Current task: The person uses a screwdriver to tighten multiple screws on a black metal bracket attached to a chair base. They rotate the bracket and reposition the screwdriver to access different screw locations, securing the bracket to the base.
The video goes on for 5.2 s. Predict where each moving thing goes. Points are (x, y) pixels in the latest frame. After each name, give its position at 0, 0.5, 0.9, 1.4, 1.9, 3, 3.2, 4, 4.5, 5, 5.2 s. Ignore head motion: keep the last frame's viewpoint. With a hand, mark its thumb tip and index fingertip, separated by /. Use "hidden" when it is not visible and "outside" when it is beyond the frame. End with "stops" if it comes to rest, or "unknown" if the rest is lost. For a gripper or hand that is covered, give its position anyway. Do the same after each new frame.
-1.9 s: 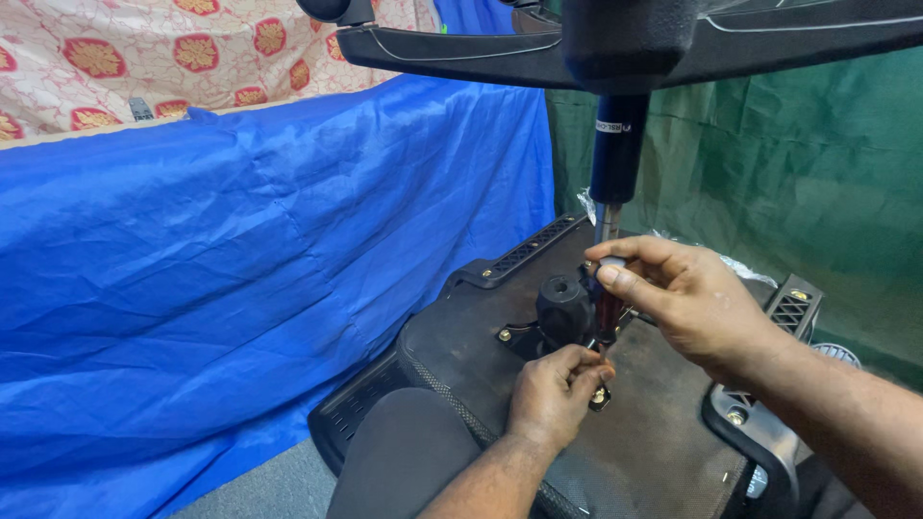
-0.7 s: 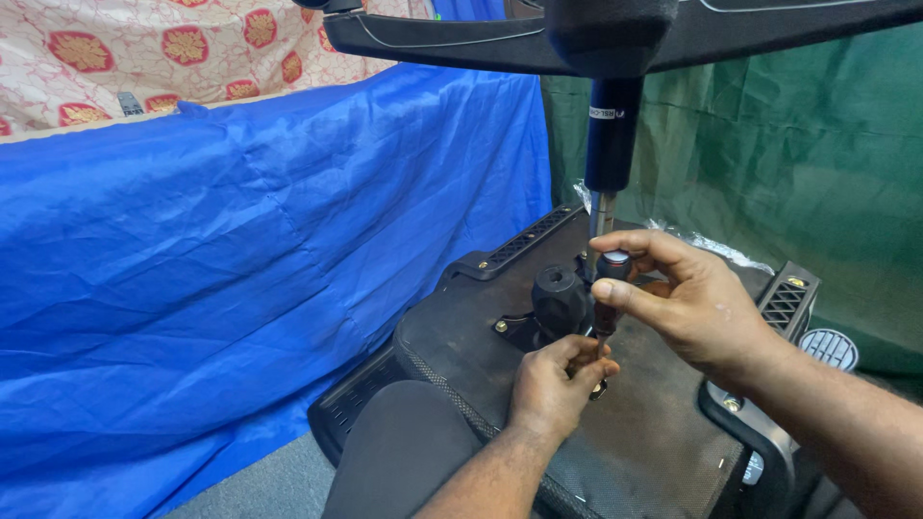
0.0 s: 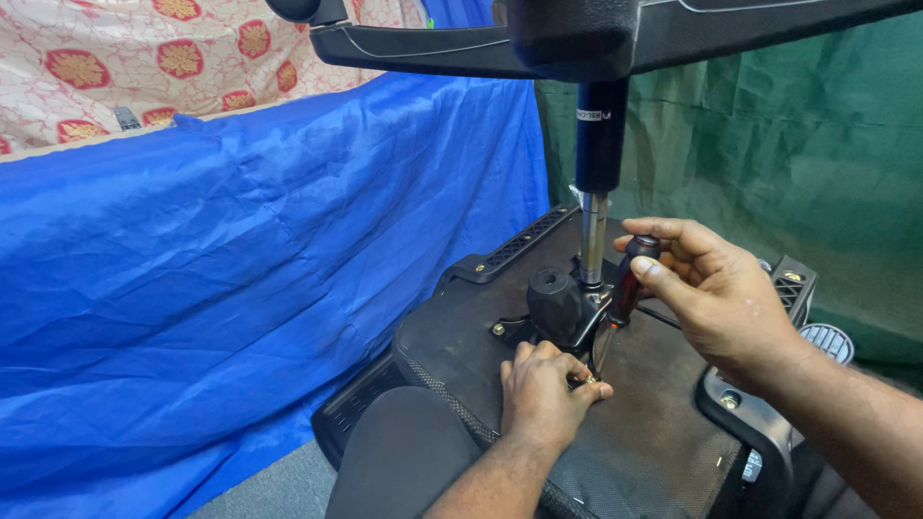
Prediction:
red and black screwdriver: (622, 306) (639, 292) (672, 341) (679, 406) (685, 463) (699, 447) (706, 440) (705, 435) (734, 440) (747, 450) (740, 447)
brass screw: (590, 381) (590, 372) (586, 371) (575, 380) (573, 385) (598, 376) (599, 378) (598, 374) (618, 362) (622, 347) (622, 347)
left hand: (612, 395)/(587, 381) (596, 372)/(588, 364) (588, 382)/(585, 362) (582, 393)/(577, 373) (584, 397)/(578, 380) (608, 390)/(596, 376) (610, 390)/(596, 378) (610, 383)/(590, 378) (605, 380)/(577, 383) (501, 364)/(422, 359) (500, 375)/(419, 393)
right hand: (643, 266)/(627, 230) (666, 245)/(661, 213) (655, 256)/(649, 247) (608, 396)/(601, 375) (603, 402)/(609, 396) (605, 370)/(610, 375) (600, 371)/(605, 370) (608, 377)/(600, 373) (626, 363)/(622, 361) (631, 389)/(633, 363) (646, 398)/(626, 356)

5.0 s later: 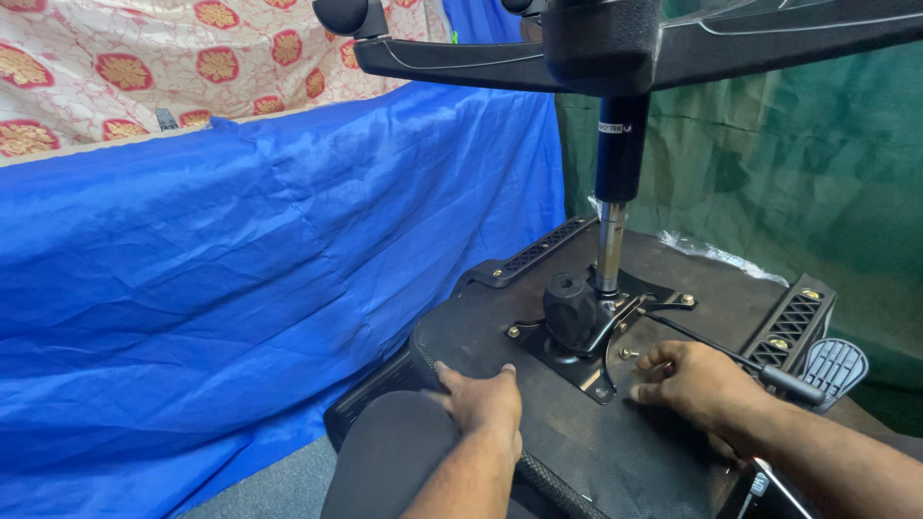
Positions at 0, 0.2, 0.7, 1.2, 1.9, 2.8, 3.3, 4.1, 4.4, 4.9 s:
red and black screwdriver: (756, 461) (749, 458) (769, 433) (722, 391) (649, 324) (650, 315) (650, 315) (636, 321) (643, 318) (647, 307)
left hand: (513, 367)/(436, 361) (511, 379)/(432, 393) (528, 407)/(497, 432) (656, 451)/(664, 483) (496, 383)/(435, 383) (565, 390)/(547, 346) (578, 386)/(566, 357) (636, 398)/(621, 381) (631, 391)/(626, 376) (627, 384)/(626, 371)
right hand: (641, 396)/(643, 372) (655, 406)/(636, 365) (676, 386)/(652, 352) (689, 306)/(685, 276) (651, 289)/(665, 252) (655, 282)/(668, 245) (655, 282)/(668, 245) (629, 286)/(629, 249) (639, 282)/(633, 249) (660, 252)/(656, 235)

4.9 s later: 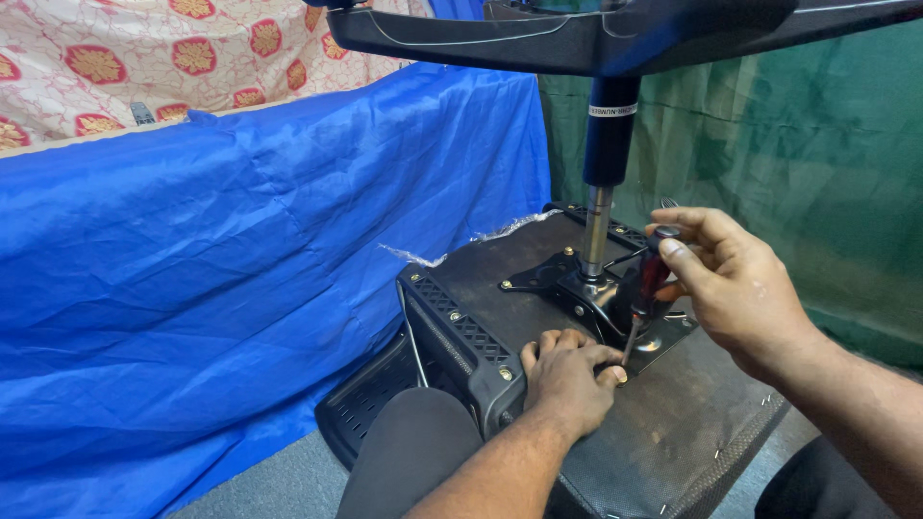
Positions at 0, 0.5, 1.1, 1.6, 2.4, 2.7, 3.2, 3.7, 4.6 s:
red and black screwdriver: (643, 298) (641, 300) (628, 309) (616, 307) (662, 327) (654, 326) (636, 316) (647, 322) (598, 305)
brass screw: (622, 377) (622, 377) (622, 377) (700, 371) hidden hidden hidden hidden (702, 367)
left hand: (623, 375)/(621, 362) (628, 347)/(633, 332) (631, 353)/(622, 343) (630, 349)/(626, 332) (652, 363)/(641, 346) (636, 358)/(638, 348) (635, 356)/(633, 345) (645, 361)/(631, 353) (622, 352)/(621, 347)
right hand: (659, 243)/(653, 226) (664, 262)/(655, 237) (631, 386)/(636, 361) (621, 369)/(633, 364) (634, 379)/(635, 368) (626, 377)/(634, 369) (626, 383)/(637, 381) (626, 383)/(631, 372) (616, 380)/(623, 375)

